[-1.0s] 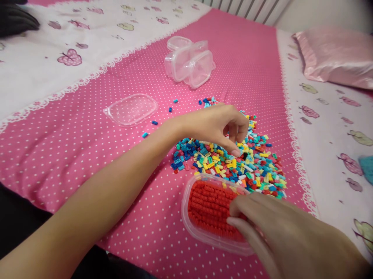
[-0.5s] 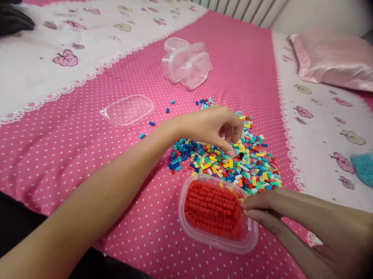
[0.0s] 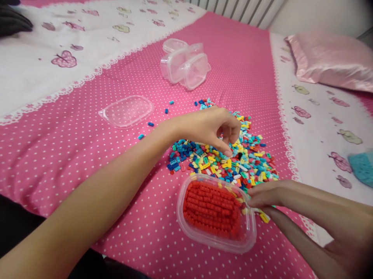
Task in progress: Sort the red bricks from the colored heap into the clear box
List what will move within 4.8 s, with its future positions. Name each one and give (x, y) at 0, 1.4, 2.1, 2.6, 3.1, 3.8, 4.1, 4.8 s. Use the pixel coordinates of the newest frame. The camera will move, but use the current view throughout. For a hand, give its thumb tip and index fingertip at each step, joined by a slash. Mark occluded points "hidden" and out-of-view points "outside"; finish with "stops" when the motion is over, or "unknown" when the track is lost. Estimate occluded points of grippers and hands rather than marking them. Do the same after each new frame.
right hand: (274, 208)/(251, 207) (244, 218)/(232, 227) (247, 214)/(232, 223) (243, 215)/(234, 223) (240, 215)/(235, 227) (242, 216)/(233, 227) (240, 213)/(231, 221) (250, 212)/(243, 220)

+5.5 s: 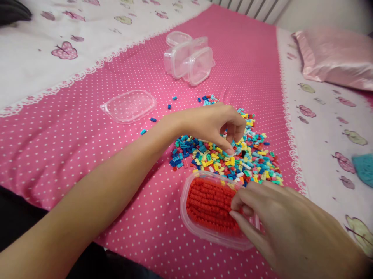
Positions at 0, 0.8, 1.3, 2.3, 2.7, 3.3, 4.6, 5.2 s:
left hand: (234, 157)/(234, 147) (234, 157)/(233, 147) (234, 156)/(233, 146) (206, 109)/(204, 109) (208, 112)/(204, 110) (206, 112)/(204, 110) (203, 113)/(205, 112) (205, 114)/(206, 113)
right hand: (248, 204)/(239, 215) (248, 202)/(241, 214) (247, 203)/(240, 217) (236, 210)/(239, 216) (231, 207)/(231, 209) (243, 205)/(234, 217) (229, 206)/(227, 217) (212, 202)/(211, 214)

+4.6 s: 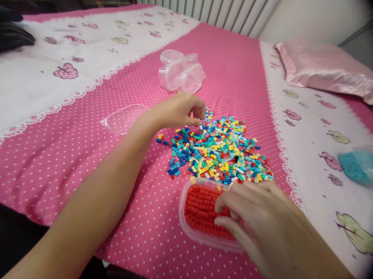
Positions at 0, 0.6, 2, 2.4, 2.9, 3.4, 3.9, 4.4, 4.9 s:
left hand: (197, 123)/(199, 123) (199, 124)/(200, 124) (219, 142)/(217, 140) (220, 142)/(218, 141) (219, 143)/(217, 142) (218, 144)/(217, 142) (225, 155)/(222, 154) stops
right hand: (226, 211)/(224, 221) (210, 208)/(209, 220) (257, 182)/(253, 175) (272, 191)/(270, 181) (271, 179)/(267, 176) (237, 182)/(236, 168) (235, 174)/(236, 165) (235, 156)/(229, 157) (251, 176)/(240, 180)

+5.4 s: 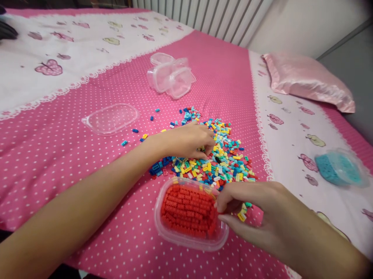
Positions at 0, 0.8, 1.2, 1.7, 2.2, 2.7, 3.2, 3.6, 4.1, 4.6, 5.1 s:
small red brick: (217, 213) (211, 219) (208, 219) (205, 219) hidden hidden hidden hidden hidden hidden hidden
left hand: (206, 160)/(206, 157) (206, 159)/(205, 158) (205, 157)/(206, 159) (205, 158)/(205, 159) (205, 158)/(205, 158) (205, 158)/(205, 158) (209, 155)/(213, 156) (217, 155)/(221, 153) (222, 160)/(221, 160) (211, 156)/(219, 164) (207, 153)/(216, 162)
right hand: (230, 216)/(223, 225) (228, 219)/(216, 227) (225, 216)/(216, 223) (220, 218)/(213, 221) (221, 218)/(213, 220) (231, 206)/(228, 211) (231, 157)/(229, 155) (215, 160)/(215, 160) (218, 157)/(216, 162) (219, 162)/(213, 162) (221, 159)/(214, 155)

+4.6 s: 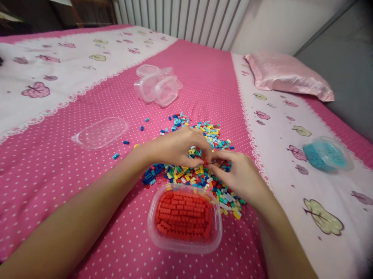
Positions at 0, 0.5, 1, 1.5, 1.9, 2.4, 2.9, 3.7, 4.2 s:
small red brick: (206, 162) (207, 161) (206, 160) (210, 156) (211, 157) (208, 221) (205, 220) (207, 219) hidden
left hand: (200, 160)/(208, 167) (197, 158)/(206, 166) (204, 157)/(210, 164) (212, 156)/(210, 154) (211, 157)/(205, 153) (200, 152)/(197, 147) (202, 154)/(197, 148) (201, 152)/(197, 148) (200, 151)/(198, 148)
right hand: (210, 165)/(204, 165) (211, 161)/(205, 159) (205, 160)/(211, 151) (209, 158)/(211, 157) (213, 160)/(210, 158) (217, 215)/(209, 218) (212, 209)/(207, 213) (211, 206)/(210, 210) (213, 205)/(215, 213)

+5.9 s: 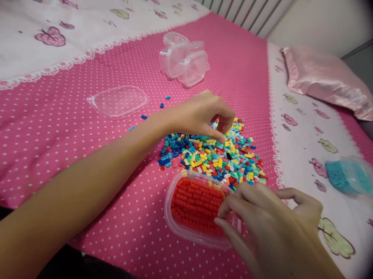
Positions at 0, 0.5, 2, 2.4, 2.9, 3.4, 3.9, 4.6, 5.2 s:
small red brick: hidden hidden hidden hidden (229, 166) (182, 210) (181, 214) stops
left hand: (224, 139)/(222, 137) (191, 74)/(192, 80) (184, 122)/(189, 124) (185, 131)/(195, 128) (194, 131)/(199, 131) stops
right hand: (228, 207)/(228, 214) (277, 149)/(269, 159) (225, 135)/(211, 126) (228, 132)/(225, 129) (229, 165)/(234, 168) (200, 209)/(185, 213) (192, 203)/(186, 212) (191, 206)/(187, 210) (192, 208)/(186, 209)

